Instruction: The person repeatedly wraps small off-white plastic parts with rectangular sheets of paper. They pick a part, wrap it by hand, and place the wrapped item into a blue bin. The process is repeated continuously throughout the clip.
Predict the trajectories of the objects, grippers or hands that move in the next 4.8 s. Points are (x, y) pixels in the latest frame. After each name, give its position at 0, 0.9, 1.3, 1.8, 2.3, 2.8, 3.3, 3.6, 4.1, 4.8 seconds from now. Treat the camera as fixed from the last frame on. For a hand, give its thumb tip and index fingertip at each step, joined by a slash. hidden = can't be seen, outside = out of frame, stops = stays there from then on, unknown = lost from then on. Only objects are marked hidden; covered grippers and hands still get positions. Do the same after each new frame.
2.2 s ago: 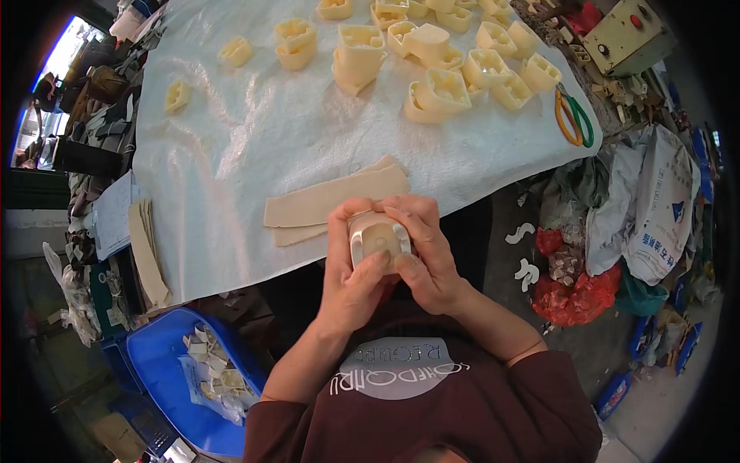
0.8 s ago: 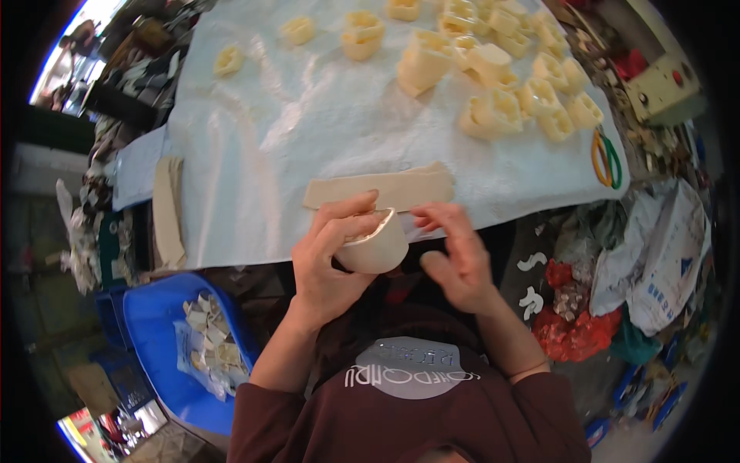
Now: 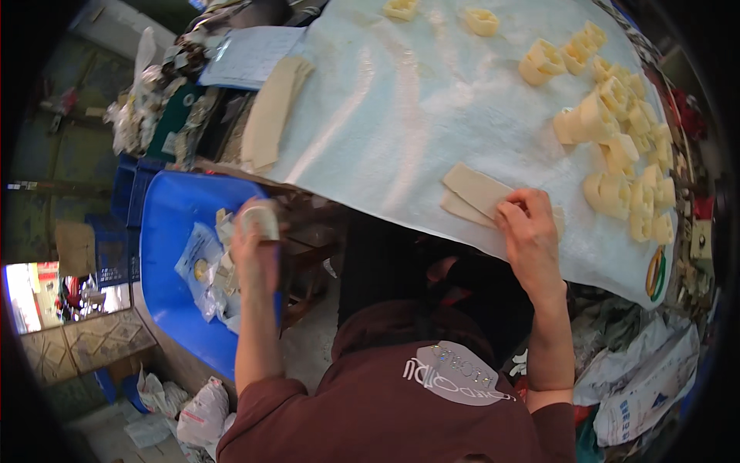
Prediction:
off-white hollow plastic heel block: (598, 116) (598, 116) (598, 116) (598, 116) (598, 116) (598, 116) (598, 116) (598, 116) (600, 95) (514, 251)
beige wrapping strip: (495, 198) (496, 201) (486, 196) (487, 190) (506, 194) (645, 259) (582, 258) (611, 285) (611, 299) (560, 296)
left hand: (249, 222)/(254, 203) (422, 219)/(439, 204) (452, 228)/(465, 218) (472, 234)/(488, 219) (473, 232)/(484, 221) (462, 236)/(489, 211) (555, 272)/(558, 264) (580, 197)/(609, 181) (600, 119)/(595, 74) (506, 272)/(533, 243)
right hand: (496, 225)/(504, 211) (501, 214)/(498, 210) (497, 210)/(498, 203) (506, 211)/(504, 206) (526, 196)/(524, 191) (664, 271)/(658, 231) (611, 272)/(593, 243) (621, 281)/(625, 271) (622, 293)/(622, 286) (548, 297)/(558, 285)

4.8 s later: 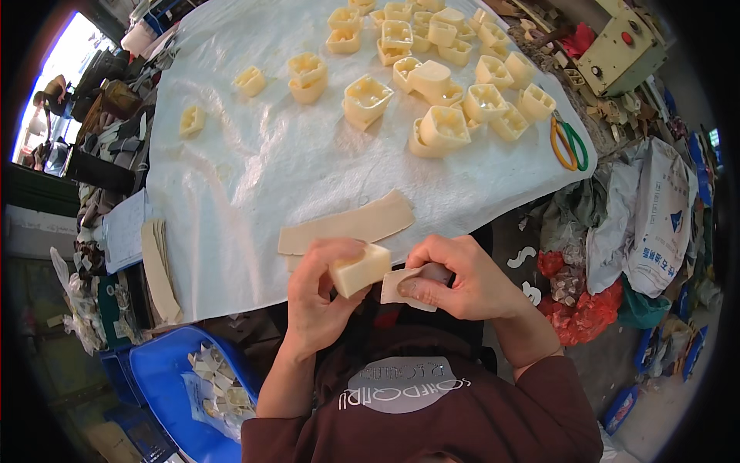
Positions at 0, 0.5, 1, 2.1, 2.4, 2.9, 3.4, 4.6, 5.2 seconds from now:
off-white hollow plastic heel block: (360, 269) (360, 283) (359, 280) (376, 302) (382, 294) (377, 289) (375, 272) (386, 279) (402, 295)
beige wrapping strip: (416, 284) (398, 286) (405, 281) (419, 270) (421, 265) (420, 263) (416, 262) (408, 265) (415, 287)
left hand: (369, 287)/(363, 255) (362, 308)/(367, 275) (379, 301)/(373, 277) (387, 349)/(371, 326) (401, 345)/(375, 316) (391, 323)/(370, 295) (412, 299)/(357, 249) (411, 300)/(369, 236) (424, 320)/(411, 268)
right hand: (405, 291)/(413, 272) (389, 292)/(401, 280) (389, 289)/(408, 268) (418, 270)/(404, 254) (413, 266)/(392, 252) (416, 265)/(408, 254) (412, 270)/(409, 252) (419, 289)/(428, 275) (423, 307)/(386, 234)

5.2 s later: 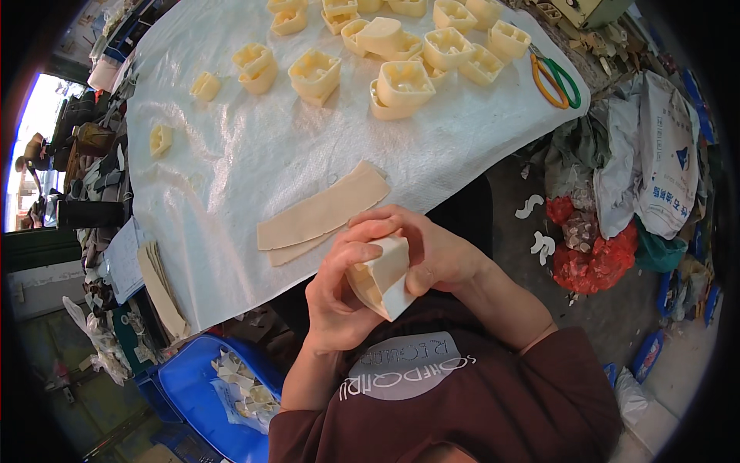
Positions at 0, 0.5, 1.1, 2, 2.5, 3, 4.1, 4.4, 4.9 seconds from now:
off-white hollow plastic heel block: (379, 278) (383, 269) (358, 240) (357, 273) (368, 271) (345, 250) (352, 246) (343, 240) (358, 245)
beige wrapping strip: (391, 269) (385, 300) (354, 212) (352, 245) (362, 244) (332, 222) (328, 245) (316, 236) (333, 242)
left hand: (411, 302)/(380, 249) (390, 321)/(360, 205) (368, 274)/(338, 202) (333, 238)/(352, 205) (320, 239)/(346, 195) (301, 227)/(325, 198) (303, 243)/(342, 205) (295, 241)/(343, 201) (306, 236)/(341, 194)
right hand: (399, 291)/(353, 214) (406, 305)/(348, 222) (375, 251)/(347, 205) (375, 327)/(346, 233) (364, 227)/(345, 236) (367, 288)/(345, 211) (361, 277)/(344, 211) (366, 306)/(349, 206) (380, 259)/(357, 195)

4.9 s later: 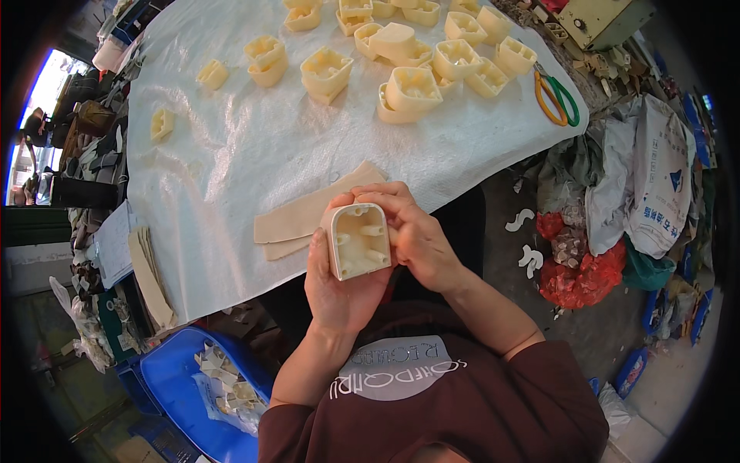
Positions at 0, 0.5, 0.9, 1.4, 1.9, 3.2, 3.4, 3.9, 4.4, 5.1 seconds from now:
off-white hollow plastic heel block: (360, 241) (363, 221) (360, 233) (385, 260) (380, 246) (310, 255) (279, 254) (195, 363) hidden hidden
beige wrapping strip: (335, 236) (363, 235) (356, 208) (384, 238) (381, 226) (312, 252) (279, 254) (193, 363) hidden hidden
beige wrapping strip: (317, 210) (317, 210) (317, 210) (317, 210) (317, 210) (317, 210) (317, 210) (317, 210) (305, 210) (526, 134)
left hand: (309, 228)/(346, 189) (352, 254)/(317, 189) (339, 249)/(343, 197) (383, 271)/(382, 211) (361, 230)/(376, 207) (296, 282)/(321, 220) (262, 265)/(305, 219) (198, 362)/(190, 360) (197, 355)/(174, 357) (285, 224)/(285, 198)
right hand: (381, 255)/(363, 192) (374, 258)/(373, 181) (374, 257)/(367, 194) (388, 222)/(360, 218) (390, 230)/(362, 218) (395, 188)/(382, 187) (405, 187)/(397, 178) (334, 235)/(333, 220) (307, 224)/(307, 219) (538, 109)/(551, 97)

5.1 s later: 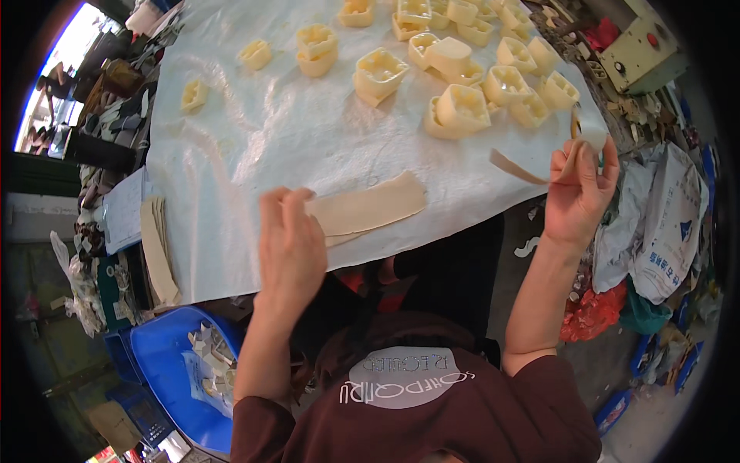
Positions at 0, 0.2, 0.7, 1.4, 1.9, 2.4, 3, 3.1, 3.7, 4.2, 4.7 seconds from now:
off-white hollow plastic heel block: (379, 73) (379, 73) (376, 73) (365, 260) (370, 267) (365, 259) (383, 273) (384, 279) (391, 265) (401, 276) (399, 288)
beige wrapping strip: (562, 171) (566, 185) (544, 203) (411, 276) (405, 272) (409, 263) (428, 259) (432, 263) (438, 245) (449, 243) (439, 266)
left hand: (314, 221)/(319, 195) (359, 137)/(375, 100) (375, 87)/(387, 55) (366, 282)/(376, 246) (367, 290)/(378, 257) (385, 285)/(376, 258) (392, 315)/(383, 293) (392, 324)/(383, 303) (414, 305)/(384, 280) (408, 315)/(396, 270) (413, 327)/(395, 279)
right hand: (578, 150)/(591, 140) (581, 171)/(599, 151) (551, 204)/(565, 182) (403, 287)/(420, 273) (396, 283)/(412, 275) (397, 270)/(427, 252) (432, 273)/(420, 230) (443, 259)/(426, 236) (436, 252)/(415, 230) (439, 255)/(419, 234) (444, 262)/(443, 251)

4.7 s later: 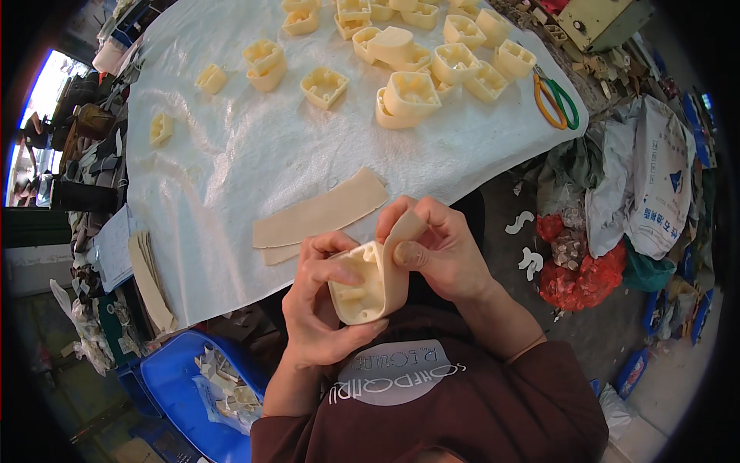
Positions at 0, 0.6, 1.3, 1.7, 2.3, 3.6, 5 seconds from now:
off-white hollow plastic heel block: (362, 284) (363, 266) (394, 292) (388, 271) (361, 244) (377, 277) (369, 237)
beige wrapping strip: (395, 257) (385, 245) (399, 286) (383, 303) (357, 215) (374, 249) (367, 212)
left hand: (386, 321)/(355, 276) (398, 288)/(325, 230) (414, 317)/(395, 270) (387, 322)/(360, 202) (363, 278)/(342, 202) (317, 249)/(357, 200) (365, 258)/(355, 202)
right hand: (400, 252)/(403, 241) (400, 263)/(409, 249) (410, 306)/(360, 227) (417, 300)/(353, 217) (374, 264)/(355, 204) (366, 230)/(358, 242) (379, 255)/(370, 195)

